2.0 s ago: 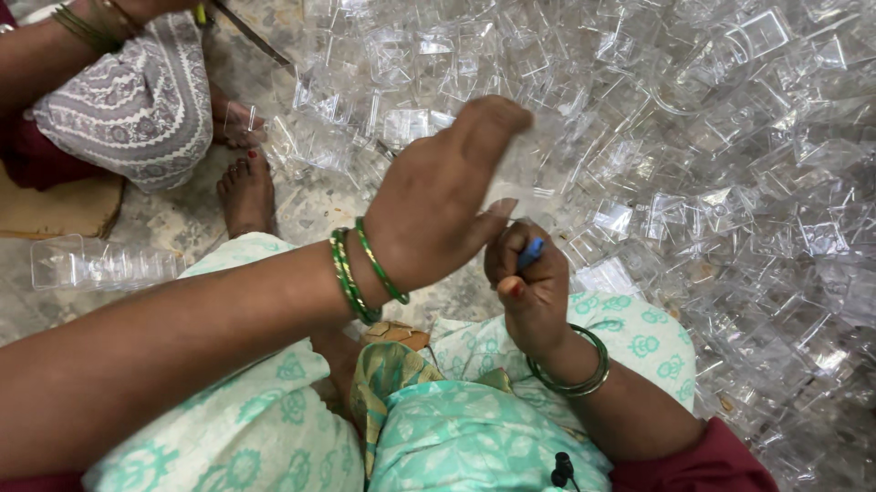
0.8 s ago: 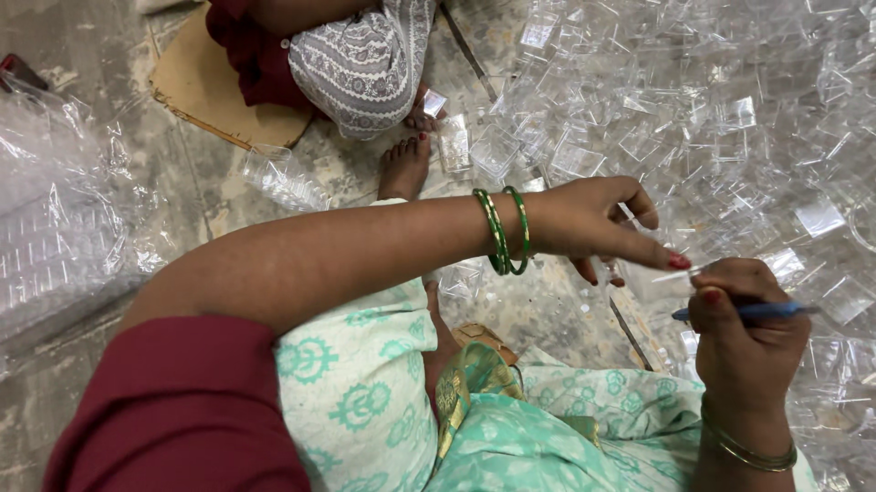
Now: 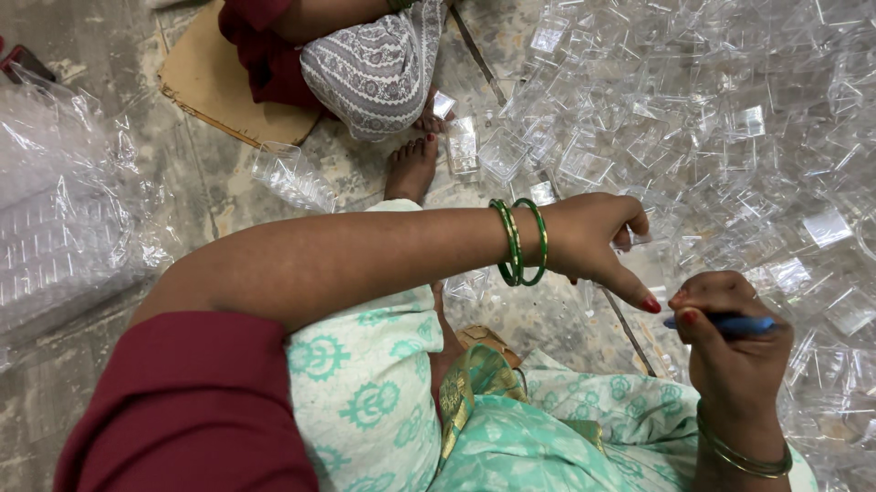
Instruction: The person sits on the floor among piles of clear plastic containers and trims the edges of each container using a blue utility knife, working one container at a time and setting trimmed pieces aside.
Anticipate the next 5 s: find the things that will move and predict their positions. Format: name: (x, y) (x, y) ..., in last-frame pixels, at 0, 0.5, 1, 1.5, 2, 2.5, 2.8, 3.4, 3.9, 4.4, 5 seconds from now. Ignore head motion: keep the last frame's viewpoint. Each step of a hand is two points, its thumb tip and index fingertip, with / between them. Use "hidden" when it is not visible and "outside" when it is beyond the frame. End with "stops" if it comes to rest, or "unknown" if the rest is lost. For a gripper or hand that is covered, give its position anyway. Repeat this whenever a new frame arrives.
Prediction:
blue utility knife: (728, 324) (701, 311) (686, 298) (685, 299) (777, 311) (748, 329) (709, 305) (667, 318) (655, 319) (585, 347) (721, 399)
clear plastic container: (657, 267) (651, 249) (623, 255) (608, 251) (652, 253) (637, 266) (634, 209) (649, 270) (656, 247) (677, 277) (667, 283)
left hand: (639, 309)/(631, 239) (615, 296)/(653, 223) (599, 295)/(634, 230) (623, 279)/(596, 254) (674, 245)/(639, 279) (640, 282)/(641, 247) (597, 273)/(608, 187) (589, 311)/(666, 235) (605, 288)/(663, 213) (632, 297)/(709, 239) (609, 341)/(678, 252)
right hand: (683, 310)/(685, 312) (658, 300)/(654, 300) (651, 285)/(649, 288) (651, 283)/(647, 282) (737, 293)/(727, 290) (722, 315)/(702, 319) (711, 303)/(699, 286) (594, 333)/(656, 346) (624, 307)/(639, 333) (540, 378)/(567, 369) (639, 352)/(690, 340)

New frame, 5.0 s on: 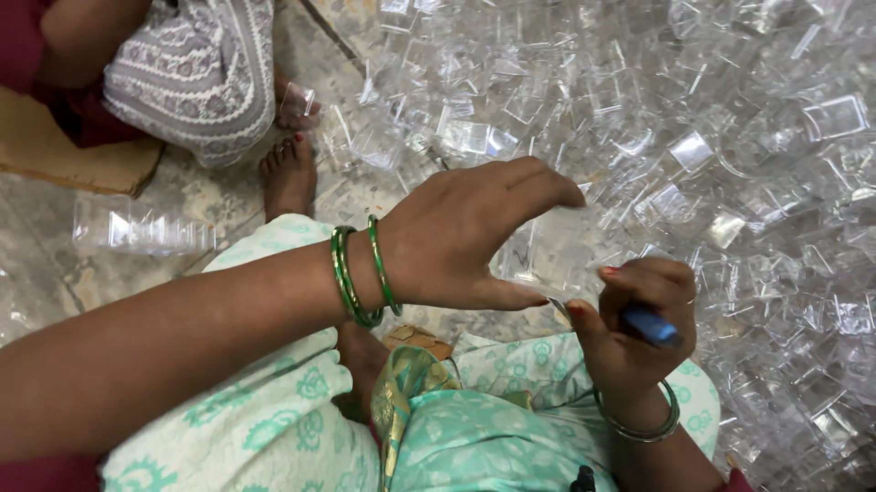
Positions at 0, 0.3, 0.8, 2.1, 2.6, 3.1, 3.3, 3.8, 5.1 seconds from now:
blue utility knife: (643, 323) (587, 318) (450, 318) (623, 200) (712, 200) (644, 242) (645, 232) (586, 230) (572, 238)
clear plastic container: (554, 257) (505, 264) (396, 297) (376, 308) stops
clear plastic container: hidden hidden hidden hidden (624, 191) (545, 263) (541, 237) (516, 224) (517, 212)
left hand: (536, 301)/(575, 202) (497, 321)/(529, 208) (471, 270)/(477, 132) (480, 232)/(496, 151) (514, 256)/(538, 186) (539, 311)/(561, 223) (519, 280)/(547, 192) (493, 266)/(536, 170) (512, 271)/(535, 165)
right hand: (568, 299)/(608, 275) (533, 322)/(540, 284) (440, 326)/(434, 303) (588, 217)/(625, 190) (657, 193)/(667, 190) (598, 226)/(592, 227) (607, 215)/(605, 204) (515, 294)/(579, 252) (513, 268)/(566, 259)

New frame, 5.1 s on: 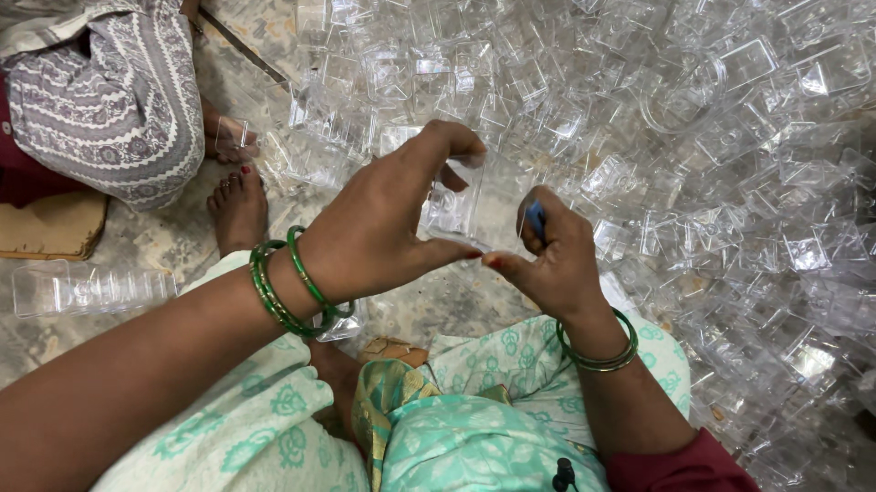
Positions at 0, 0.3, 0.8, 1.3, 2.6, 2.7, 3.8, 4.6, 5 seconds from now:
blue utility knife: (534, 219) (519, 234) (534, 213) (525, 227) (516, 239) (520, 239) (527, 218) (518, 248) (587, 235)
clear plastic container: (472, 202) (470, 190) (488, 182) (507, 189) (485, 195) (487, 192) (490, 171) (504, 210) (474, 203)
left hand: (475, 261)/(475, 152) (472, 240)/(460, 132) (486, 223)/(508, 126) (498, 208)/(525, 133) (479, 241)/(487, 135) (481, 240)/(492, 127) (479, 204)/(488, 132) (499, 192)/(517, 143) (478, 246)/(441, 145)
right hand: (479, 258)/(533, 240) (487, 233)/(518, 245) (485, 238)/(523, 227) (514, 227)/(501, 246) (490, 238)/(514, 250) (491, 237)/(516, 248) (478, 243)/(520, 235) (510, 250)/(482, 263) (537, 223)/(545, 217)

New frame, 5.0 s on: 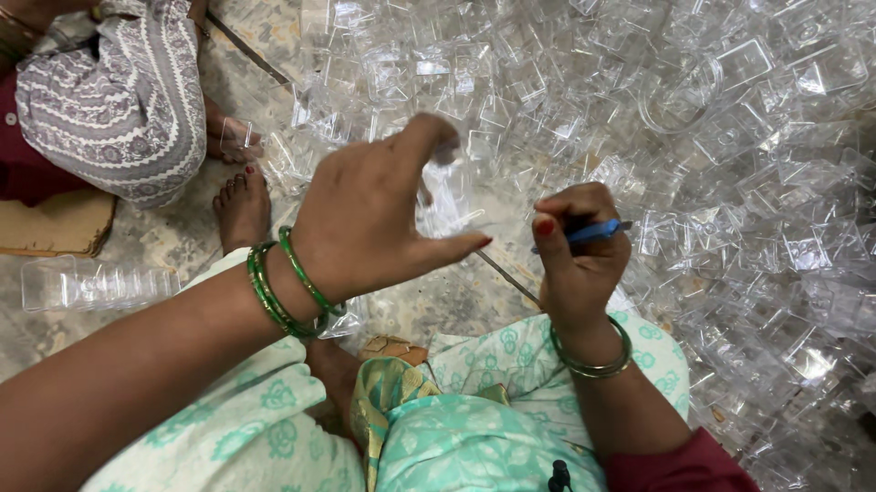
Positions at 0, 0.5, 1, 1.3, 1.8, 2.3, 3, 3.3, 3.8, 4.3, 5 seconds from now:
blue utility knife: (589, 234) (531, 263) (527, 266) (537, 261) (536, 270) (515, 229) (512, 230) (513, 235) (499, 250) (505, 259) (525, 259)
clear plastic container: (476, 202) (443, 225) (425, 258) (433, 266) (431, 271) (426, 219) (461, 216) (459, 209) (458, 205) (435, 221) (425, 272)
left hand: (479, 244)/(443, 144) (449, 285)/(425, 204) (431, 274)/(437, 243) (410, 244)/(436, 235) (407, 274)/(443, 236) (442, 274)/(415, 153) (452, 268)/(458, 160) (455, 261)/(456, 157) (460, 257)/(450, 148) (445, 274)/(422, 173) (403, 301)/(442, 254)
right hand: (539, 222)/(546, 216) (477, 268)/(482, 250) (476, 281)/(476, 269) (485, 274)/(482, 256) (483, 285)/(481, 269) (496, 256)/(493, 216) (457, 270)/(516, 250) (464, 263)/(521, 253) (468, 254)/(506, 267) (462, 263)/(468, 244) (482, 290)/(482, 276)

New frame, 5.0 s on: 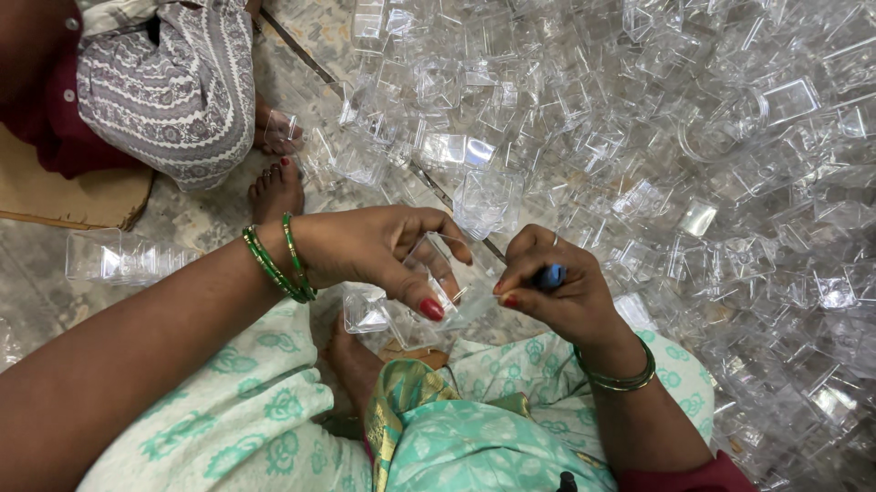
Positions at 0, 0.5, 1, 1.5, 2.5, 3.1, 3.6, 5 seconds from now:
blue utility knife: (549, 276) (535, 291) (526, 296) (513, 282) (550, 251) (539, 263) (439, 315) (567, 181)
clear plastic container: (449, 280) (439, 279) (437, 277) (429, 277) (451, 241) (457, 241) (379, 306) (364, 311)
left hand: (428, 306)/(466, 263) (422, 306)/(455, 268) (422, 301)/(449, 264) (418, 284)/(436, 252) (436, 243)/(430, 245) (428, 251)/(426, 232) (419, 223)/(415, 201) (488, 212)/(480, 180)
right hand: (503, 303)/(504, 289) (493, 309)/(480, 287) (486, 306)/(479, 298) (470, 297)/(469, 286) (524, 236)/(525, 251) (500, 254)/(507, 267) (411, 339)/(406, 325) (548, 177)/(567, 173)

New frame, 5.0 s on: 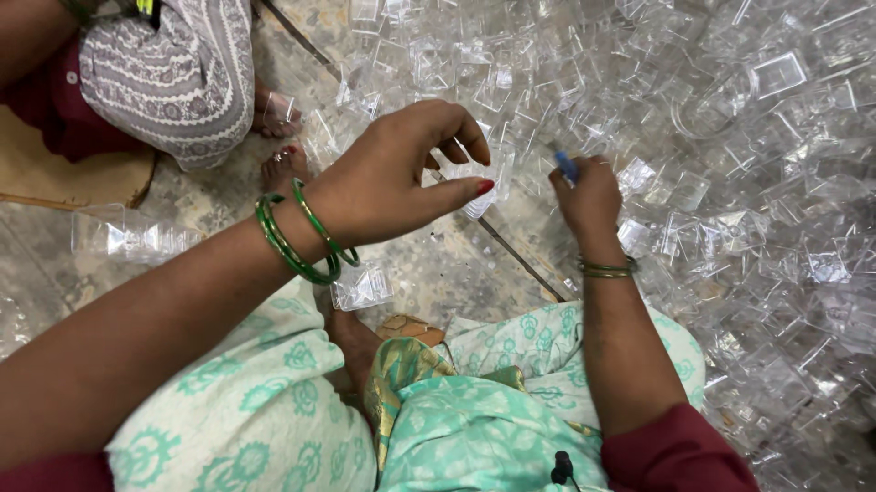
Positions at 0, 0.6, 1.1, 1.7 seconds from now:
blue utility knife: (565, 167) (642, 208) (643, 203) (561, 205)
clear plastic container: hidden (551, 169) (522, 197) (493, 202)
left hand: (482, 189)/(474, 159) (525, 234)/(504, 111) (490, 252)/(521, 146) (464, 254)/(511, 143)
right hand: (546, 163)/(564, 159) (596, 198)/(608, 202) (595, 199)/(593, 182) (488, 282)/(551, 202)

